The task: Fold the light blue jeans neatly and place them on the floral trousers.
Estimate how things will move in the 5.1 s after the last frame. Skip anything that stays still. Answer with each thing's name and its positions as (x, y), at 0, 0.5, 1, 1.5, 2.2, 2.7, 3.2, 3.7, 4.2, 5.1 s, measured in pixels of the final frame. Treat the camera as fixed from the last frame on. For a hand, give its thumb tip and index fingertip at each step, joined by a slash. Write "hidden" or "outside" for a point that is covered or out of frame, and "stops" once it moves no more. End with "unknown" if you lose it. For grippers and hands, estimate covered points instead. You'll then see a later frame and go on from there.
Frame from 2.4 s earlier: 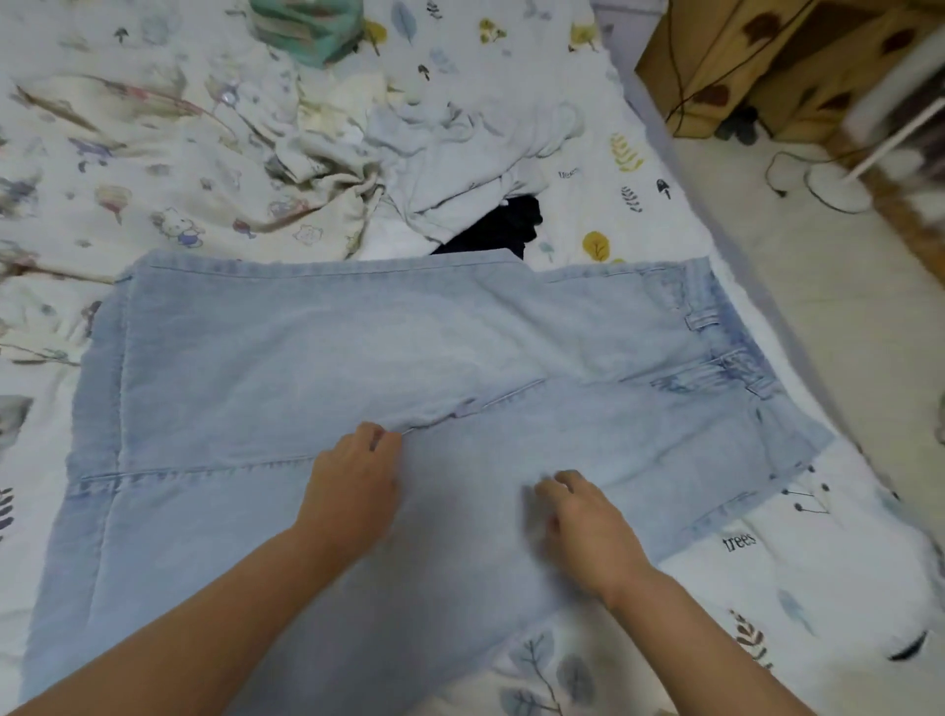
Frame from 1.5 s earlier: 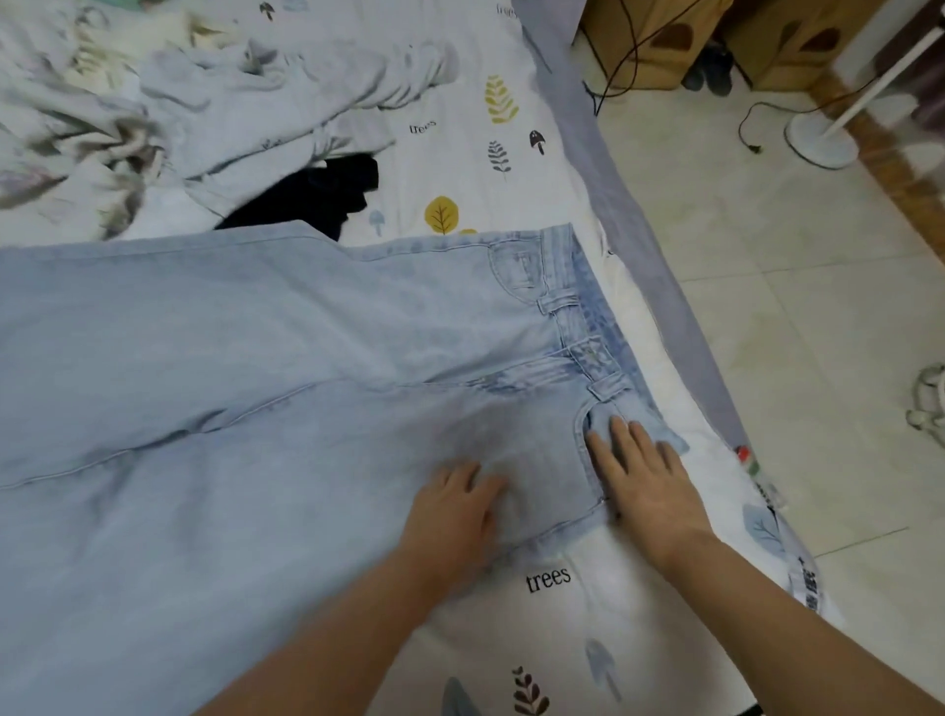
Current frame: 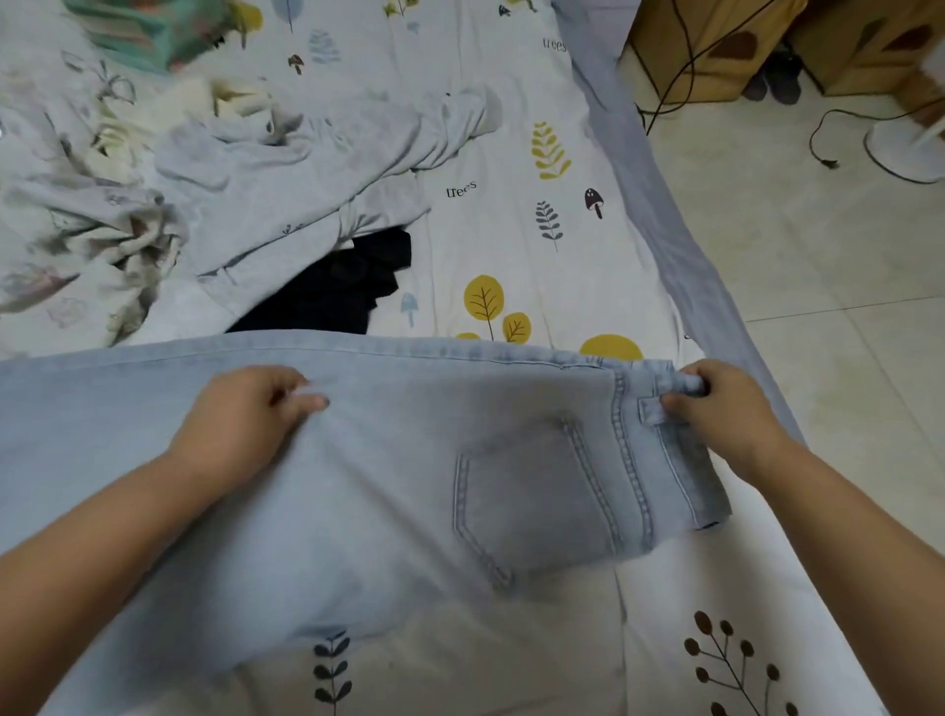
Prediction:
light blue jeans: (310, 480) (349, 453) (382, 481) (392, 493) (284, 521) (191, 534) (107, 537) (171, 510) (150, 511) (157, 530)
left hand: (326, 391)/(311, 410) (361, 320)/(339, 334) (420, 356)/(380, 369) (441, 433)/(442, 402) (164, 669)/(154, 608) (16, 571)/(55, 569) outside outside outside outside
right hand: (668, 399)/(673, 399) (653, 388)/(678, 398) (737, 372)/(758, 396) (514, 450)/(538, 427) (427, 557)/(421, 547) (212, 538)/(175, 472) (191, 444)/(173, 435) (212, 382)/(228, 382) (111, 437)/(128, 394) (72, 643)/(50, 619)

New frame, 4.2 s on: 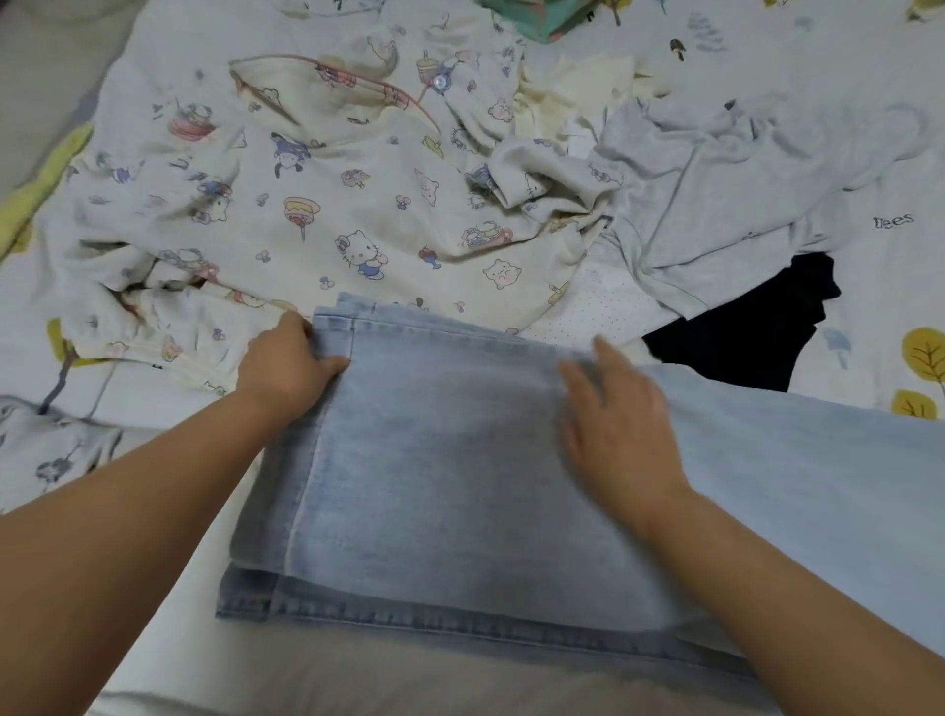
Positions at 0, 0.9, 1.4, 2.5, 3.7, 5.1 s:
light blue jeans: (605, 502) (655, 533) (631, 550) (801, 588) (815, 582) (796, 567)
left hand: (347, 350)/(304, 331) (240, 504)/(225, 529) (205, 544)/(177, 575) (740, 664)/(721, 619) (579, 584)/(540, 561) (579, 372)/(560, 382)
right hand: (571, 416)/(576, 375) (546, 615)/(533, 585) (572, 664)/(558, 608) (797, 568)/(771, 553) (832, 610)/(865, 632) (577, 690)/(531, 638)

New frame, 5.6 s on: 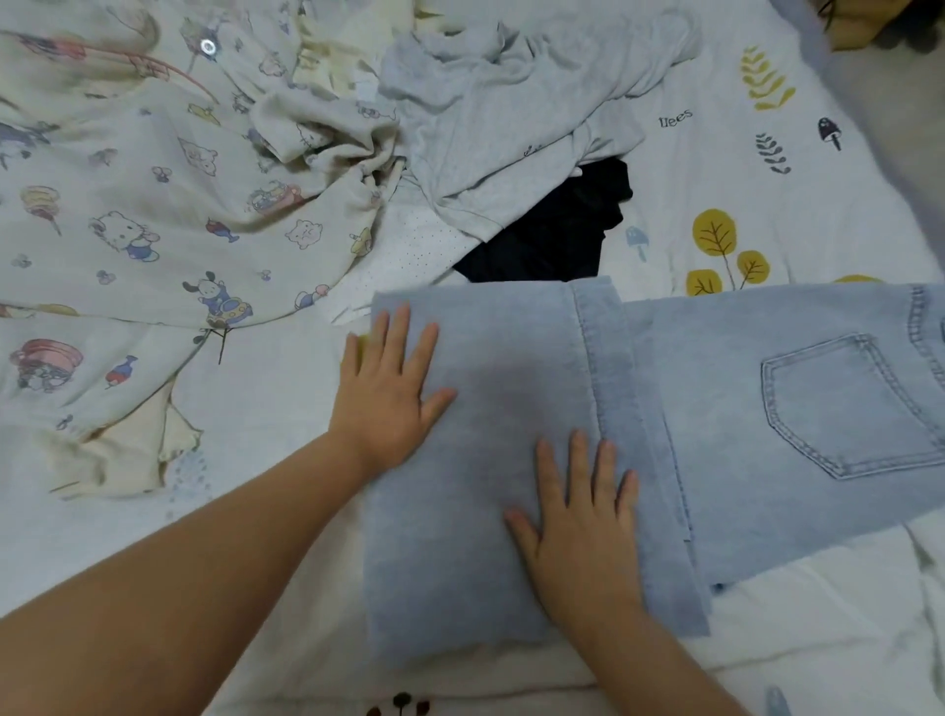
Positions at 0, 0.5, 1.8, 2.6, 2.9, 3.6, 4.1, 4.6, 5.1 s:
light blue jeans: (620, 443) (636, 450) (596, 472) (562, 482) (560, 462) (608, 447) (565, 462) (550, 480) (562, 599)
left hand: (453, 378)/(421, 309) (491, 473)/(467, 433) (345, 374)/(422, 407) (424, 365)/(406, 319) (648, 299)/(626, 270) (661, 312)/(626, 258) (453, 343)/(418, 289) (411, 442)/(374, 408) (325, 480)/(264, 427)
right hand: (510, 484)/(544, 444) (772, 484)/(810, 467) (542, 510)/(541, 442) (702, 491)/(711, 448) (699, 489)/(704, 479) (679, 497)/(700, 453) (680, 457)/(695, 416) (665, 433)/(674, 413) (707, 405)/(693, 366)

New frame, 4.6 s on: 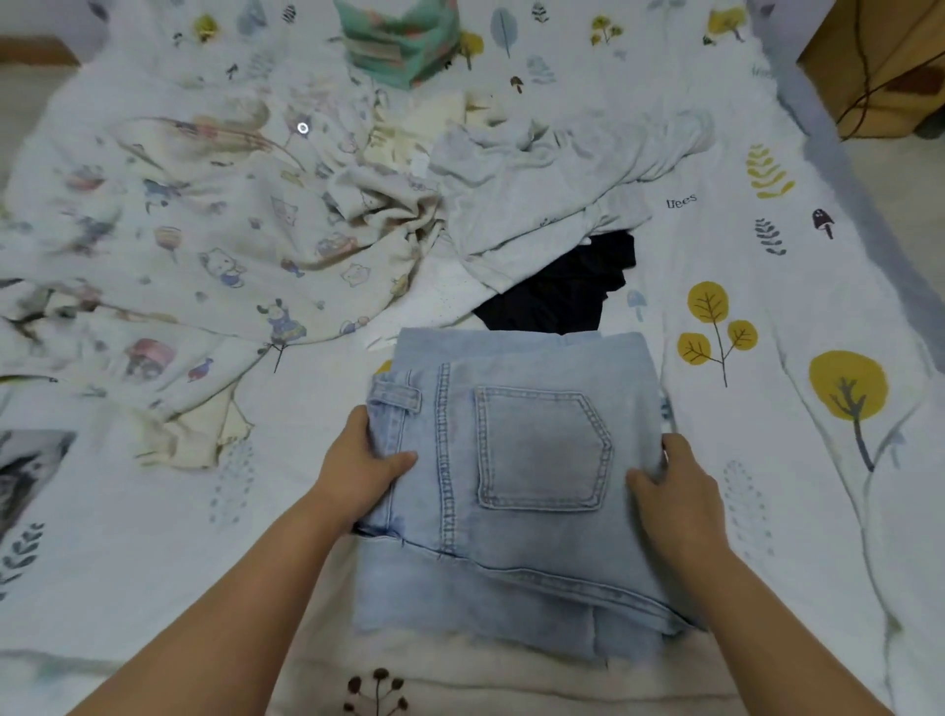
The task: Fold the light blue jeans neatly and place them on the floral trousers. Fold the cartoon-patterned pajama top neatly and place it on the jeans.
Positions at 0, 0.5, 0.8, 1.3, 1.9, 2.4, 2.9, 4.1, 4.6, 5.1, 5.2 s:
light blue jeans: (517, 487) (492, 479) (377, 478) outside outside outside outside outside stops
cartoon-patterned pajama top: (236, 251) (236, 251) (236, 251) (236, 251) (236, 251) (236, 251) (236, 251) (236, 251) (257, 268) (273, 299) (278, 312)
left hand: (416, 451)/(390, 420) (342, 458)/(305, 412) (84, 497)/outside outside outside outside outside outside (112, 311)/(125, 292) (102, 259)/(65, 203) (105, 280)/(98, 251)
right hand: (634, 470)/(646, 454) (633, 433)/(623, 402) (484, 367)/(461, 334) outside outside outside outside (116, 358)/(144, 341) (297, 285)/(288, 267) (225, 293)/(204, 217) (261, 315)/(230, 272)

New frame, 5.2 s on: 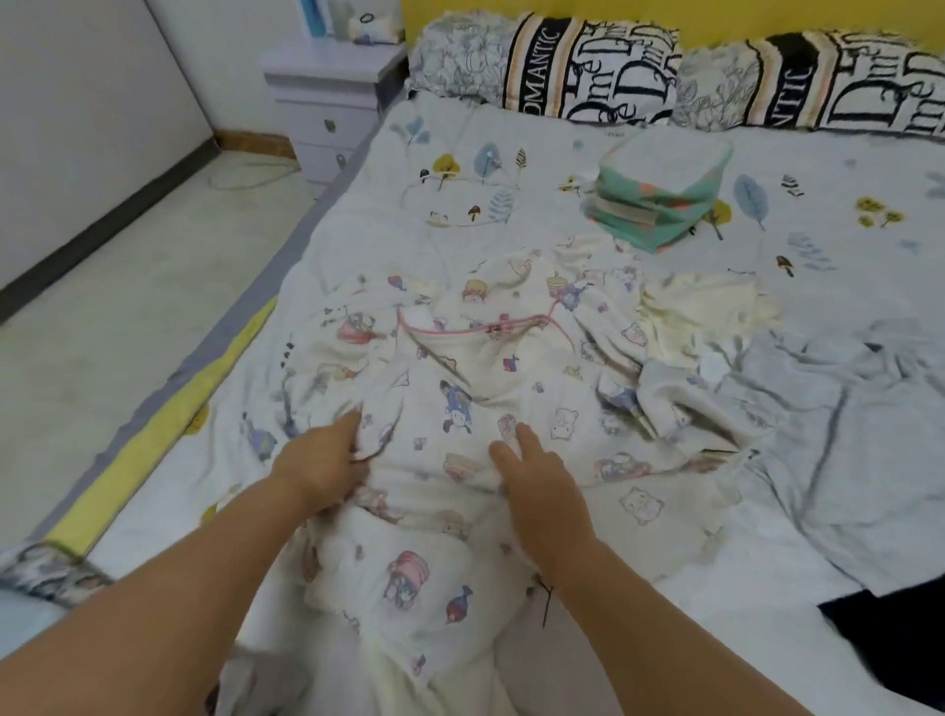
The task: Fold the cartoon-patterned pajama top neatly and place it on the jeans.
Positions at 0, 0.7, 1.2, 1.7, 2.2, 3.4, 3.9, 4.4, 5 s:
cartoon-patterned pajama top: (472, 465) (532, 491) (846, 668) hidden outside hidden hidden hidden hidden
left hand: (365, 454)/(358, 412) outside unknown
right hand: (525, 532)/(501, 472) (666, 564)/(623, 504) unknown

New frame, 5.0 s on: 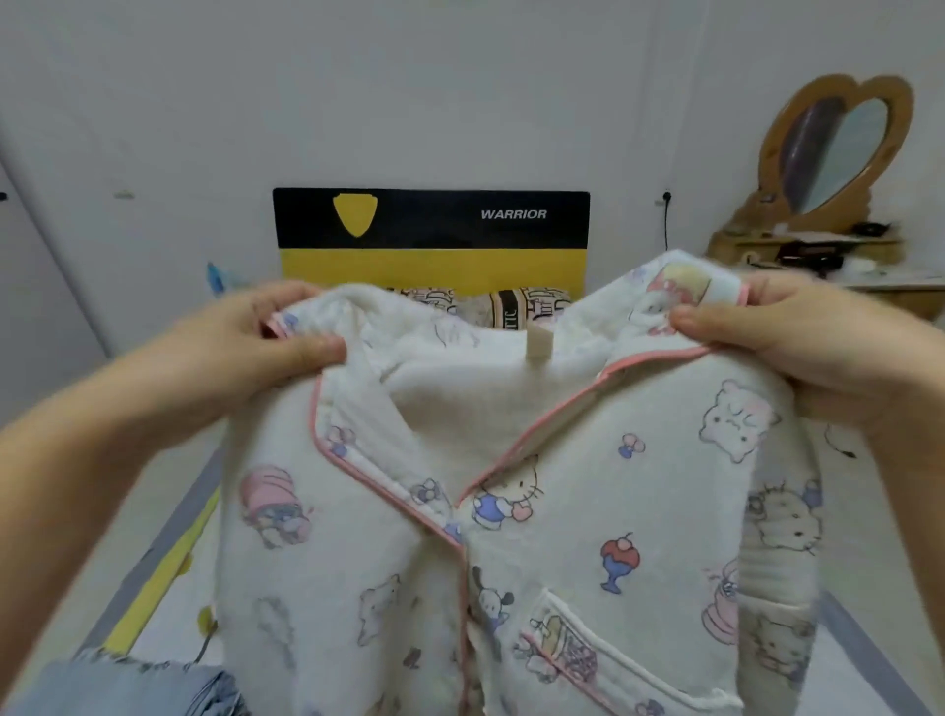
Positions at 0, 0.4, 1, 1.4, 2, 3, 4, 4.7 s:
cartoon-patterned pajama top: (509, 531) (487, 643) (478, 595) (471, 625) (481, 624) (485, 679) (478, 704) (484, 703)
left hand: (354, 369)/(365, 332) (417, 595)/(412, 579) (431, 507)/(413, 498) (406, 590)/(385, 583) (432, 585)/(419, 558) outside outside outside
right hand: (670, 328)/(636, 328) (571, 548)/(564, 547) (530, 487)/(532, 481) (541, 593)/(583, 578) (535, 598)/(545, 558) outside outside outside

